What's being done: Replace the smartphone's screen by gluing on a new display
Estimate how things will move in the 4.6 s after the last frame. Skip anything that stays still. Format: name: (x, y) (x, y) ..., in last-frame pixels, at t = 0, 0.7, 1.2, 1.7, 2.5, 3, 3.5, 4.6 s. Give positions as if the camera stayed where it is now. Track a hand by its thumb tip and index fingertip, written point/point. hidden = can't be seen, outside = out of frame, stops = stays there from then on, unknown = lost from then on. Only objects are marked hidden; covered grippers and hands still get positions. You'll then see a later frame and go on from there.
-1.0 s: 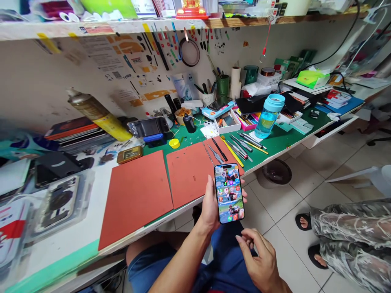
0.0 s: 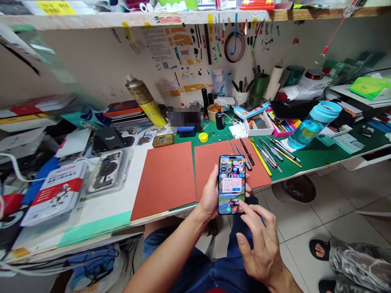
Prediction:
smartphone with lit screen: (232, 185) (230, 178) stops
left hand: (219, 165)/(248, 175) (217, 160)/(244, 165) stops
right hand: (241, 232)/(239, 217) (230, 210)/(233, 194) (248, 213)/(245, 209) (244, 205)/(242, 192) (235, 213)/(235, 199) (236, 212)/(236, 199) stops

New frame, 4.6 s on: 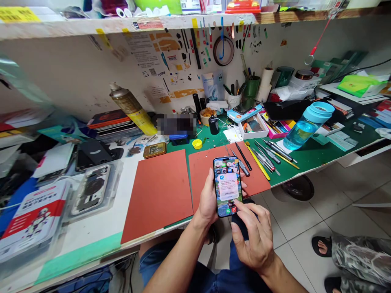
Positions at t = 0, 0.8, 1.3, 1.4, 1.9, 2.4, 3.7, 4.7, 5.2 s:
right hand: (237, 222)/(236, 213) (235, 225)/(234, 211) (236, 213)/(239, 197) (236, 213)/(239, 197) (235, 211)/(236, 195) (235, 211)/(237, 195) (236, 211)/(237, 196) (245, 216)/(242, 207) (239, 210)/(236, 197)

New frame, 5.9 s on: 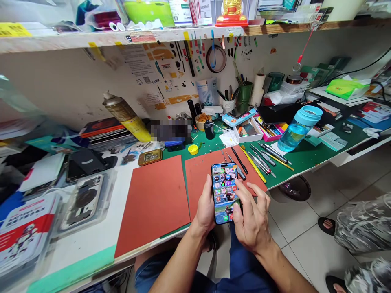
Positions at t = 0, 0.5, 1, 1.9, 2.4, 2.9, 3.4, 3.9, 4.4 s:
right hand: (237, 205)/(234, 191) (234, 199)/(232, 185) (233, 193)/(231, 176) (215, 200)/(212, 183) (221, 235)/(215, 220) (229, 253)/(221, 238) (229, 231)/(225, 215) (221, 221)/(218, 205) (221, 209)/(216, 195)

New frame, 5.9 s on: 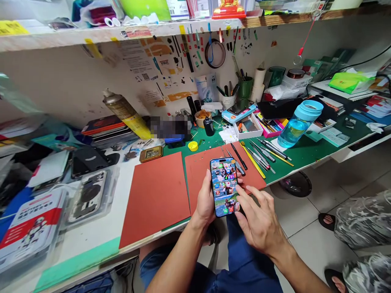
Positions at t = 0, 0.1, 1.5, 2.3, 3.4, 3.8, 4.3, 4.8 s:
right hand: (239, 211)/(235, 196) (241, 225)/(236, 211) (240, 210)/(235, 198) (236, 206)/(231, 192) (237, 207)/(233, 193) (237, 222)/(232, 206) (237, 202)/(230, 188) (237, 205)/(231, 192)

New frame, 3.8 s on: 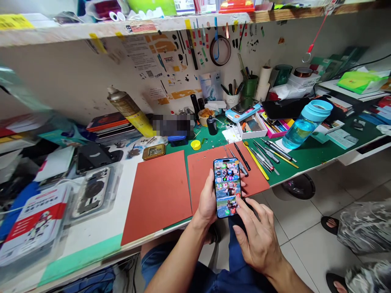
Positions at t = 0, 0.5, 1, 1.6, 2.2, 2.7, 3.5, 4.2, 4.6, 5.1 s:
left hand: (214, 168)/(240, 171) (215, 168)/(237, 167) (215, 168)/(237, 167) (215, 169)/(233, 166) (213, 169)/(240, 171) (215, 170)/(234, 167) (213, 169)/(240, 171) (214, 169)/(238, 169) (214, 168)/(237, 168) (210, 166)/(233, 164)
right hand: (239, 223)/(235, 208) (239, 204)/(233, 189) (240, 207)/(234, 193) (236, 189)/(232, 177) (238, 225)/(232, 212) (239, 188)/(235, 179) (240, 226)/(234, 215) (231, 212)/(228, 199) (234, 211)/(229, 198) (248, 234)/(240, 226)

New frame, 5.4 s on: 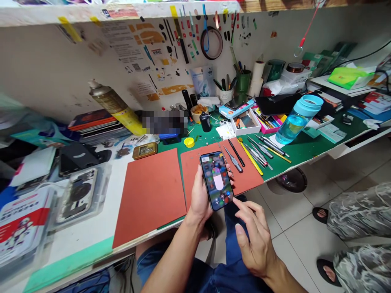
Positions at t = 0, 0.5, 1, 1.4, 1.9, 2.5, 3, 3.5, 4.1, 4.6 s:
right hand: (239, 225)/(232, 216) (240, 231)/(235, 231) (234, 232)/(229, 232) (233, 228)/(230, 214) (240, 238)/(232, 232) (234, 213)/(233, 202) (230, 227)/(227, 214) (238, 230)/(231, 222) (219, 234)/(212, 221) (236, 219)/(227, 210)

